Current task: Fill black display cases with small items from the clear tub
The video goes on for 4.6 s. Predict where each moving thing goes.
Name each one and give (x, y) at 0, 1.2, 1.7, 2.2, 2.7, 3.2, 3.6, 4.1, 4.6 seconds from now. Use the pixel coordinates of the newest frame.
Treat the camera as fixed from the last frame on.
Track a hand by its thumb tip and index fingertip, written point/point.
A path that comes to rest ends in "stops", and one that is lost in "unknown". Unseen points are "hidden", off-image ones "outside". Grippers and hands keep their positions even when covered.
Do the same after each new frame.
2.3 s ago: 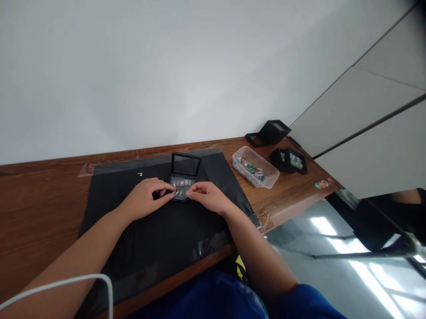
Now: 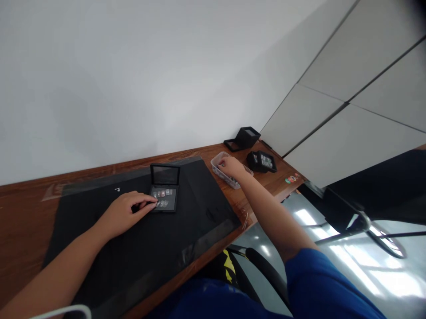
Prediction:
small press-on nail: hidden (197, 178) (167, 198) (169, 200) (168, 200) (171, 198) (172, 199) hidden hidden
right hand: (218, 166)/(219, 165) (197, 177)/(197, 178) (172, 197)/(165, 199) (171, 198)/(167, 201) (171, 201)/(167, 200) (174, 199)/(170, 200) (172, 200)/(174, 199) (170, 206)/(171, 201) (175, 202)/(170, 195)

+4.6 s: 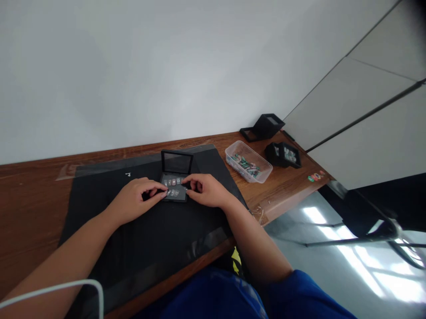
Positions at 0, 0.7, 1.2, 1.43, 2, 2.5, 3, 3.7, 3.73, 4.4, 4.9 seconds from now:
left hand: (166, 193)/(167, 191) (166, 193)/(167, 192) (166, 193)/(166, 191) (166, 193)/(166, 191) (166, 193)/(166, 191) (167, 194)/(169, 193) (173, 200)/(177, 197) (174, 201)/(179, 196) (174, 201)/(179, 196) (174, 198)/(180, 195) (178, 199)/(176, 193)
right hand: (187, 193)/(181, 185) (185, 191)/(181, 192) (185, 191)/(181, 193) (185, 191)/(180, 194) (182, 196)/(178, 194) (182, 196)/(179, 194) (182, 196)/(179, 196) (182, 197)/(178, 195) (182, 198)/(178, 195) (182, 198)/(176, 191) (179, 200)/(177, 191)

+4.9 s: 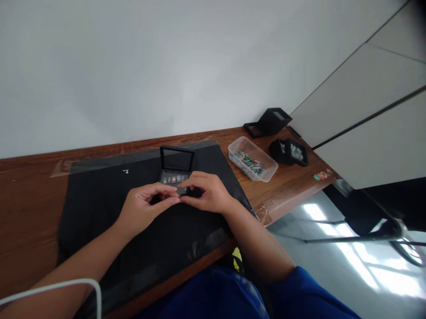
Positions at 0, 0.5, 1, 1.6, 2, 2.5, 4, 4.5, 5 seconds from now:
left hand: (178, 198)/(176, 192) (170, 190)/(168, 178) (172, 193)/(170, 183) (139, 175)/(154, 176) (135, 170)/(144, 175) (138, 172)/(148, 176) (149, 175)/(152, 179) stops
right hand: (179, 199)/(177, 189) (173, 201)/(173, 189) (172, 200)/(174, 190) (176, 192)/(181, 183) (178, 193)/(182, 185) (176, 196)/(180, 187) (185, 190)/(185, 188) (189, 188)/(179, 189) (186, 192)/(184, 186)

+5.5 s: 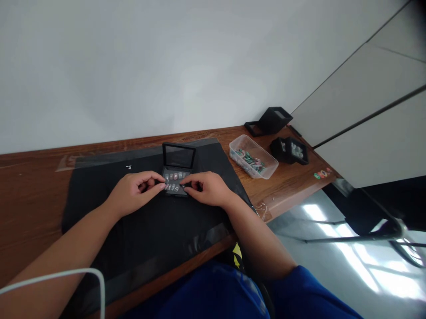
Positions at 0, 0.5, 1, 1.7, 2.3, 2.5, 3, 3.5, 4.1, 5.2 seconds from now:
left hand: (164, 186)/(163, 184) (165, 186)/(165, 183) (166, 186)/(164, 182) (167, 188)/(165, 186) (168, 188)/(165, 185) (167, 188)/(165, 185) (160, 177)/(156, 171) (172, 195)/(159, 155) (173, 195)/(163, 160) (166, 187)/(164, 163)
right hand: (187, 189)/(181, 183) (184, 189)/(182, 184) (182, 190)/(181, 184) (173, 195)/(175, 188) (176, 192)/(176, 186) (177, 192)/(177, 184) (180, 187)/(180, 180) (190, 167)/(197, 140) (192, 170)/(188, 167) (178, 200)/(178, 187)

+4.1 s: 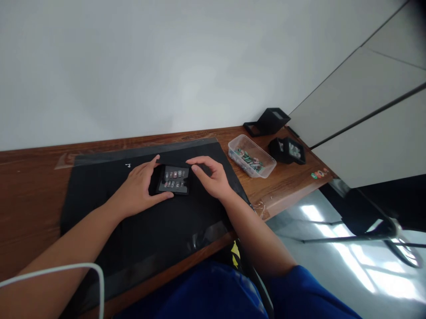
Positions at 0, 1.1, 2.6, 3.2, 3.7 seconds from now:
black hinged display case: (174, 179) (171, 180) (298, 136) (295, 148) (292, 145)
left hand: (172, 193)/(162, 159) (166, 185)/(164, 161) (162, 188)/(162, 161) (163, 187)/(167, 168) (165, 189)/(169, 170)
right hand: (192, 168)/(187, 165) (177, 198)/(178, 185) (296, 157)/(315, 123) (299, 160)/(301, 143) (294, 155)/(298, 140)

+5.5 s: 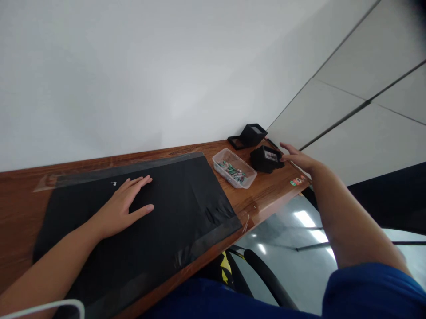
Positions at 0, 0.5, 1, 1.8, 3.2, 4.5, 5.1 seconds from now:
black hinged display case: (236, 143) (235, 142) (233, 141) (144, 190) (151, 192) stops
left hand: (151, 205)/(150, 179) (153, 206)/(151, 179) (155, 207)/(153, 180) (117, 172)/(140, 170) (156, 204)/(147, 173) (157, 205)/(141, 170) (156, 202)/(159, 187)
right hand: (277, 157)/(274, 144) (234, 141)/(240, 142) (231, 146)/(234, 143) (163, 195)/(161, 193) (152, 186)/(160, 188) (158, 186)/(162, 182) (154, 182)/(159, 178)

